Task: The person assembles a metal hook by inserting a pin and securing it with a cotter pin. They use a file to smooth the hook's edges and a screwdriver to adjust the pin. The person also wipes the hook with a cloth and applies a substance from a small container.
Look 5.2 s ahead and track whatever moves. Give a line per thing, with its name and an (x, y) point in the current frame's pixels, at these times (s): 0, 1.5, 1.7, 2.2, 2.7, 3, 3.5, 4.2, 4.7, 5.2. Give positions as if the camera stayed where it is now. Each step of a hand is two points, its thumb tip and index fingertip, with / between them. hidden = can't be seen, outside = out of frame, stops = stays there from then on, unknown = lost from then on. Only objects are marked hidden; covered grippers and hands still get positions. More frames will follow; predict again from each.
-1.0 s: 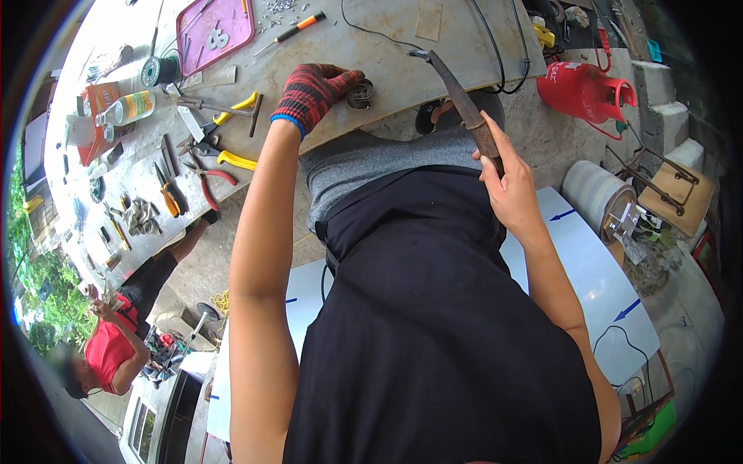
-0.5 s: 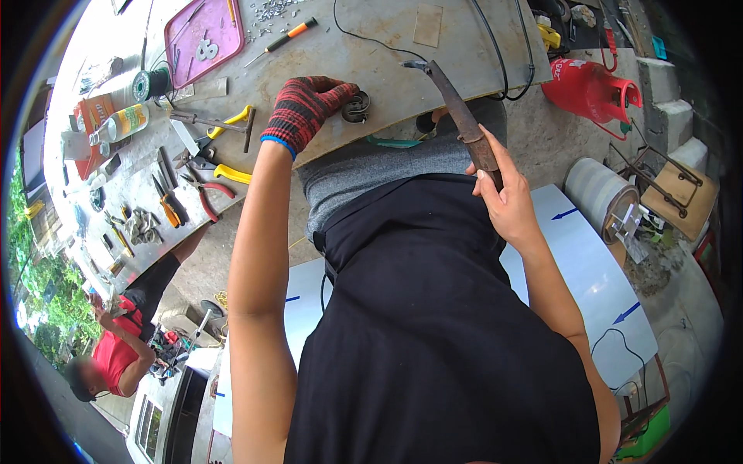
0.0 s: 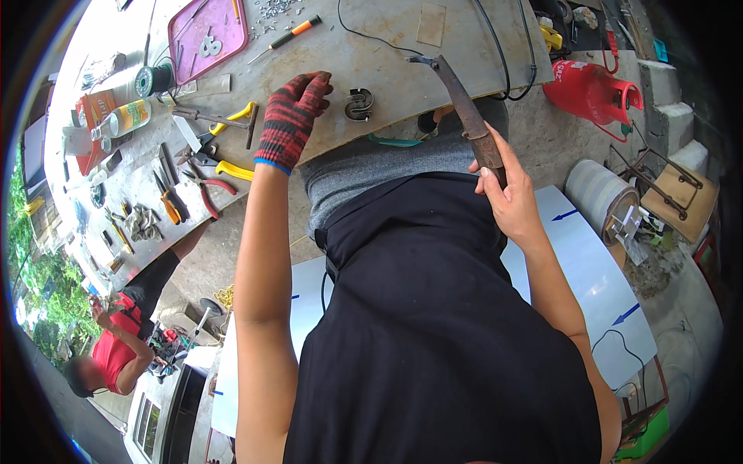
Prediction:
rusty soldering iron with wooden handle: (467, 113) outside outside outside outside outside outside outside stops
left hand: (327, 83)/(328, 77) (282, 140)/(282, 142) (278, 143)/(279, 146) (273, 145)/(275, 151) (273, 147)/(272, 151) (274, 147)/(274, 151) (273, 148)/(274, 152) (288, 139)/(287, 142) (375, 139)/(333, 105) (383, 100)/(349, 80)
right hand: (484, 171)/(485, 126) (599, 2)/outside outside (590, 1)/outside (590, 0)/outside (590, 2)/outside (585, 0)/outside (598, 4)/(613, 7) (536, 87)/(541, 69) (482, 147)/(480, 123)

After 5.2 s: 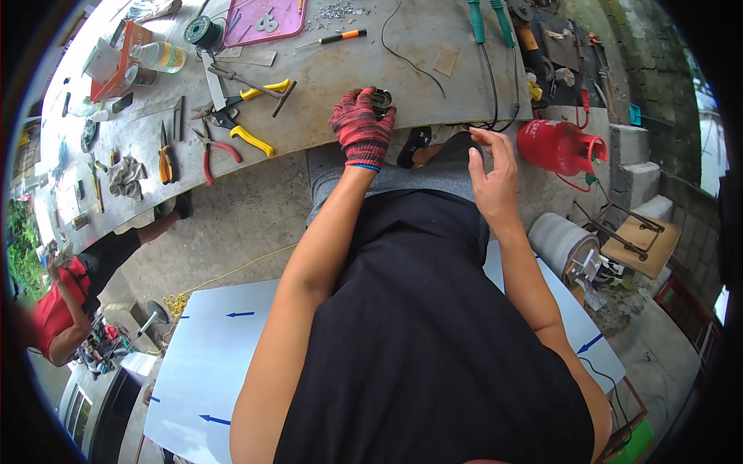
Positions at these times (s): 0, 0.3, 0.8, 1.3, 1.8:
small round metal ring assembly: (378, 102) (386, 125) (410, 174) (414, 181) (412, 175)
left hand: (391, 114)/(369, 90) (402, 138)/(383, 106) (422, 179)/(404, 138) (418, 182)/(410, 145) (416, 180)/(408, 143)
right hand: (475, 150)/(475, 131) (466, 154)/(466, 139) (439, 165)/(440, 156) (439, 173)/(443, 167) (437, 170)/(441, 162)

